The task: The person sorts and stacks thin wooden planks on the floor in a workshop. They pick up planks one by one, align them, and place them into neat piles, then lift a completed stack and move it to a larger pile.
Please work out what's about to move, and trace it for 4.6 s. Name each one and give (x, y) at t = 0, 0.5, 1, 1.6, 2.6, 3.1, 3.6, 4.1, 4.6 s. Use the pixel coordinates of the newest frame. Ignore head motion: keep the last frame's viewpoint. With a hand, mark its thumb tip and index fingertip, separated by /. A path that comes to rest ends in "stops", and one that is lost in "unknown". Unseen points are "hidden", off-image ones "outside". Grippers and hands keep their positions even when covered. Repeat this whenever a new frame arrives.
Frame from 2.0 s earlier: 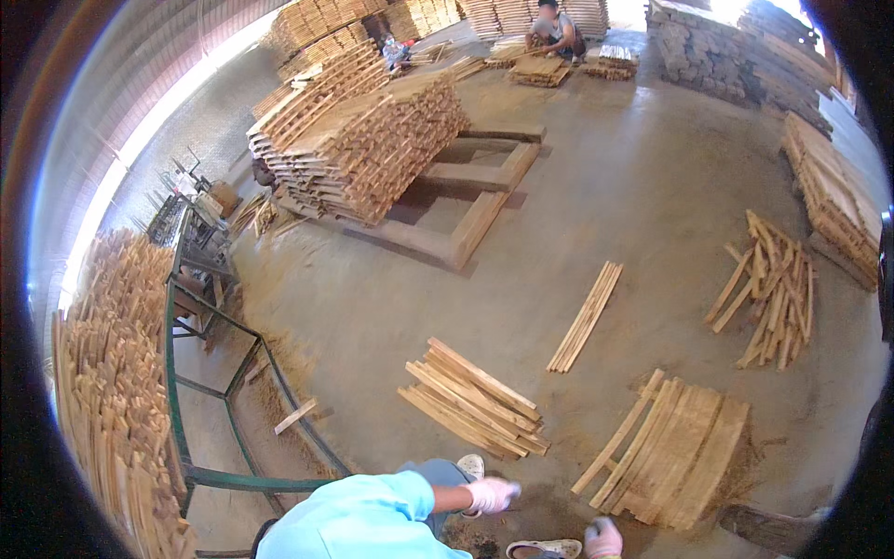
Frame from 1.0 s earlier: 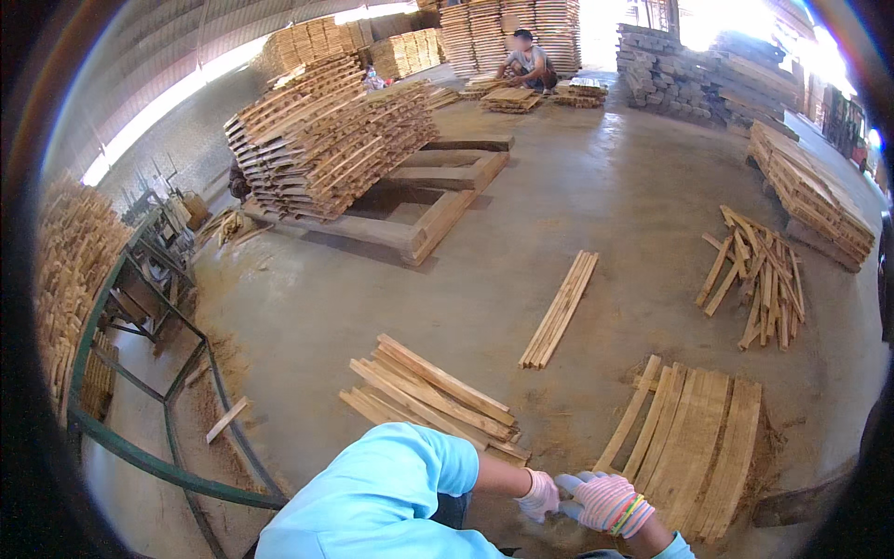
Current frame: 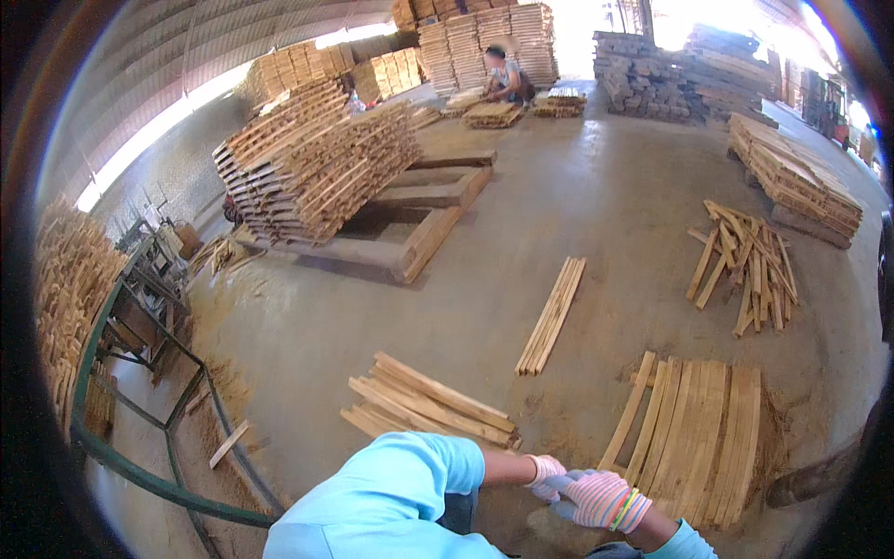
long pale wooden slat: (629, 414) (629, 414) (629, 414) (630, 395) (633, 386) (642, 391) stops
pale wooden slat: (648, 423) (648, 423) (648, 423) (651, 410) (647, 395) (660, 389) (646, 384) (724, 495) (703, 546)
left hand: (557, 502)/(561, 494) (554, 500)/(564, 492) (552, 473)/(557, 468) (609, 470)/(601, 432) (616, 441)/(617, 421) (611, 448)/(612, 436) (633, 431)/(626, 424) (635, 476)/(643, 457) (620, 456)/(624, 448)
right hand: (554, 509)/(554, 487) (552, 500)/(551, 480) (605, 466)/(606, 442) (613, 491)/(643, 466) (623, 468)/(621, 449) (636, 465)/(632, 448) (626, 466)/(629, 451) (722, 503)/(714, 499) (686, 555)/(703, 554)

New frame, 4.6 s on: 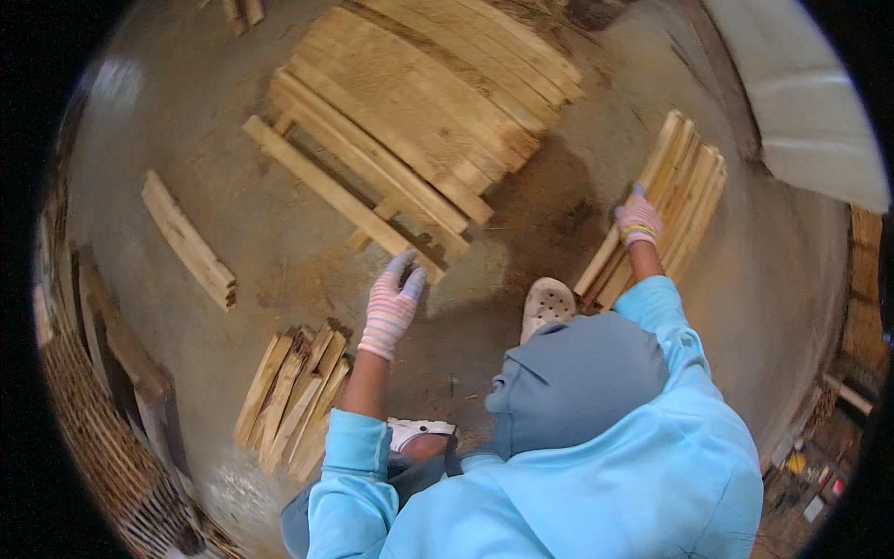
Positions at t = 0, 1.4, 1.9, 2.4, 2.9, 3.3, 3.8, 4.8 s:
long pale wooden slat: (342, 198) (327, 203) (335, 199) (334, 206) (318, 215) stops
thin brownish wooden slat: (370, 170) (343, 180) (345, 174) (335, 191) (318, 200) (310, 221) (324, 211) (292, 286)
left hand: (420, 271)/(412, 253) (377, 261)/(368, 238) (402, 254)/(391, 236) (392, 265)/(368, 252) (380, 238)/(372, 223) (341, 251)/(300, 219) (352, 275)/(326, 250) (321, 288)/(334, 270)
right hand: (624, 208)/(637, 186) (439, 255)/(423, 233) (403, 230)/(395, 212) (432, 269)/(406, 249) (435, 293)/(408, 272) (438, 300)/(410, 282) (434, 277)/(413, 262) (456, 288)/(437, 271)

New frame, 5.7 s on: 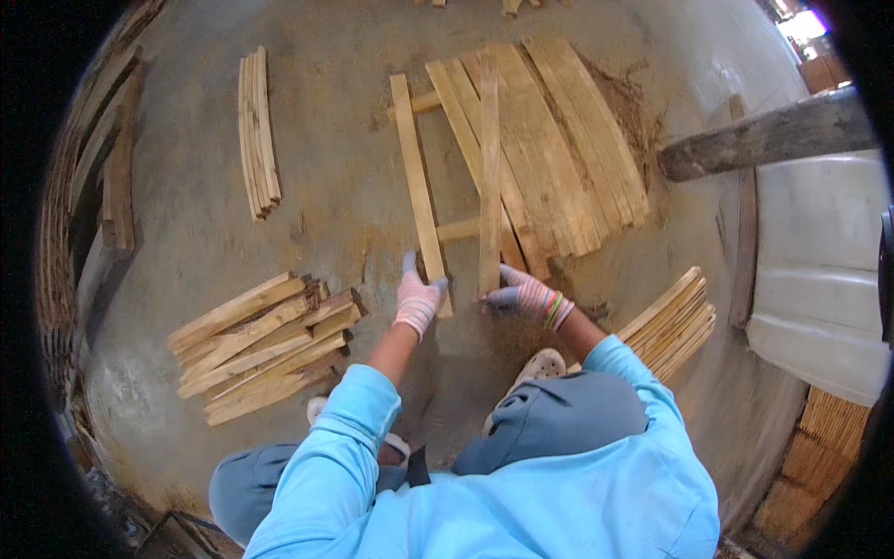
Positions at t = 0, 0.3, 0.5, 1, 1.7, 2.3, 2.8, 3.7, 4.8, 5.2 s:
long pale wooden slat: (418, 191) (418, 189) (423, 183) (429, 186) (430, 191) (422, 190) (424, 190) (422, 187) (429, 177) (429, 177)
thin brownish wooden slat: (490, 175) (514, 46) hidden hidden hidden hidden hidden hidden hidden hidden
light wooden slat: (472, 157) (472, 157) (472, 157) (472, 173) (442, 190) (436, 188) (433, 188) (431, 187) (438, 179) (438, 179)
tan wooden slat: hidden (493, 163) (493, 163) (493, 163) (493, 166) (492, 181) (443, 188) stops
pale wooden slat with dark end: hidden hidden hidden hidden (512, 163) (512, 163) (480, 153) (456, 190) (244, 314) (252, 351)
left hand: (446, 279)/(415, 257) (437, 277)/(417, 260) (442, 270)/(424, 249) (456, 269)/(438, 247) (462, 270)/(443, 244) (450, 278)/(437, 239) (469, 269)/(436, 233) (466, 272)/(441, 238) (257, 323)/(263, 297) (299, 321)/(290, 278)
right hand: (488, 300)/(476, 278) (509, 166)/(503, 145) (500, 179)/(503, 152) (495, 255)/(495, 237) (519, 230)/(526, 197) (508, 241)/(496, 221) (514, 220)/(516, 203) (492, 217)/(497, 208) (501, 225)/(516, 185) (541, 218)/(543, 203)

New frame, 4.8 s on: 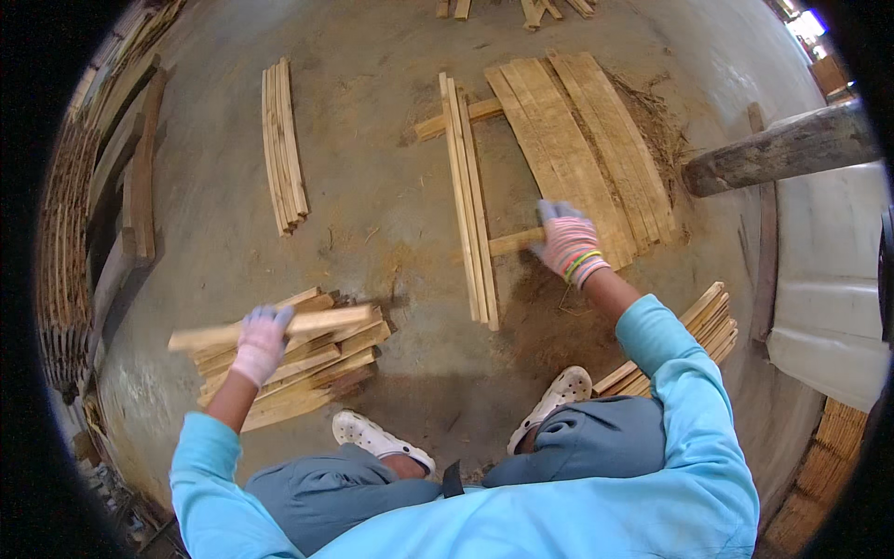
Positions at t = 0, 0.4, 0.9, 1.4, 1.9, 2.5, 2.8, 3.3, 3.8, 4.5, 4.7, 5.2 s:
pale wooden slat with dark end: (272, 328) (281, 365) (281, 365) (281, 365) (281, 365) hidden hidden hidden hidden hidden hidden hidden
wide thin wooden slat: (534, 158) (549, 165) (525, 187) (486, 216) hidden hidden hidden hidden hidden hidden hidden hidden
rough wooden slat: hidden hidden (549, 172) (549, 172) (540, 167) (416, 245) (278, 357) stops
tan wooden slat: hidden hidden hidden hidden hidden (560, 168) (554, 162) (536, 183) (493, 193) stops
yellowish wooden slat: hidden hidden hidden hidden hidden hidden hidden (552, 168) (549, 159) (523, 181) (498, 192) (498, 192)
left hand: (285, 337)/(292, 311) (328, 336)/(319, 293) (510, 256)/(479, 215) (501, 232)/(482, 215) (489, 265)/(470, 238) (433, 272)/(458, 250) (289, 375)/(281, 336) (476, 295)/(441, 255) (517, 286)/(460, 245) (513, 322)/(500, 268) (515, 295)/(484, 251) (520, 274)/(484, 222)
right hand: (531, 242)/(545, 202) (568, 235)/(570, 219) (542, 267)/(532, 246) (511, 351)/(493, 337) (549, 194)/(562, 180) (491, 277)/(482, 266) (574, 230)/(584, 205) (548, 238)/(544, 221) (570, 227)/(570, 203) (539, 265)/(533, 235) (538, 268)/(526, 242) (580, 239)/(577, 221)

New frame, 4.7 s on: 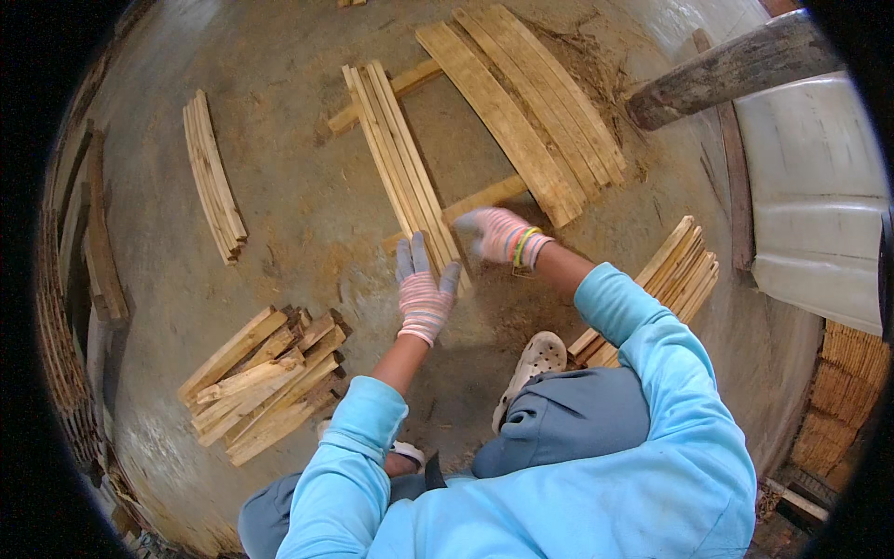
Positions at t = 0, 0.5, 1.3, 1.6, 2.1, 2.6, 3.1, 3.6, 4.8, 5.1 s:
light wooden slat: (496, 123) (490, 131) (429, 164) stops
thin reddish wooden slat: hidden (517, 115) (515, 120) (510, 117) (487, 153) (403, 179) (245, 355) (245, 378) (258, 358) hidden
narrow golden wooden slat: hidden hidden (484, 113) (484, 113) (484, 113) (484, 113) (479, 125) (474, 129) (477, 118) (497, 113)
left hand: (460, 272)/(418, 234) (461, 248)/(413, 204) (467, 234)/(419, 199) unknown
right hand: (480, 238)/(463, 214) (522, 198)/(516, 180) (545, 178)/(544, 164) (542, 184)/(538, 173) (508, 229)/(495, 211) (475, 291)/(463, 269) (522, 216)/(520, 197) (523, 226)/(513, 203) (517, 214)/(525, 187) (530, 224)/(542, 204)

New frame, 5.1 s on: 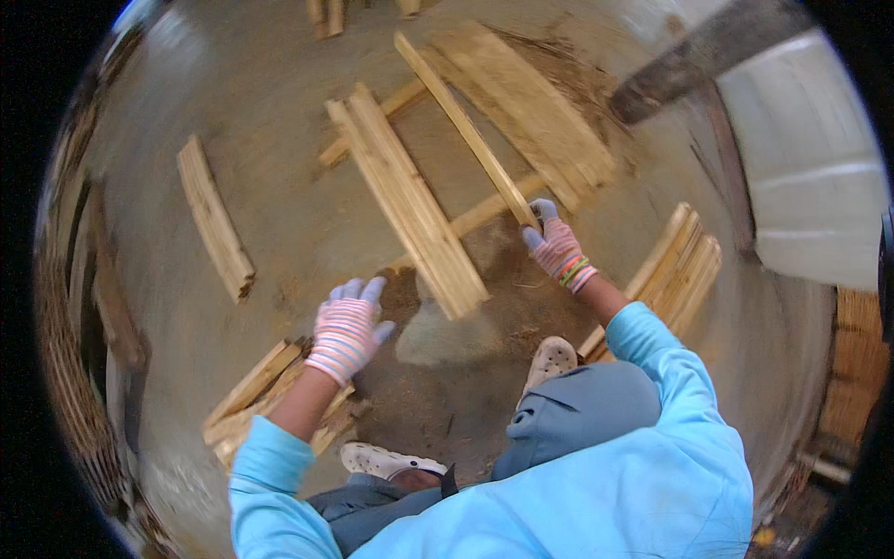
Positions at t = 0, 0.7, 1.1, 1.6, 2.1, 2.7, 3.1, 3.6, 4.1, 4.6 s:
narrow golden wooden slat: (474, 137) (655, 260) (657, 248) stops
yellowish wooden slat: hidden (509, 128) (502, 113) (461, 152) (423, 184) stops
thin brown wooden slat: hidden hidden hidden (516, 113) (506, 103) (422, 199) (250, 274) (267, 408) (250, 365) (243, 339)
thin tan wooden slat: hidden hidden hidden hidden hidden (520, 115) (513, 114) (494, 141) (457, 107) hidden
left hand: (388, 330)/(379, 287) (453, 325)/(470, 282) (480, 311)/(473, 263) (471, 314)/(472, 263) (484, 278)/(465, 247) (431, 203)/(388, 192) (244, 333)/(228, 314) (241, 427)/(233, 411) (279, 369)/(269, 348) (340, 307)/(327, 288)
right hand: (525, 235)/(534, 213) (605, 303)/(618, 291) (561, 211)/(564, 182) (507, 252)/(504, 223) (558, 168)/(560, 150) (486, 278)/(478, 258) (556, 192)/(553, 170) (530, 239)/(543, 204) (497, 233)/(499, 186) (568, 181)/(581, 126)

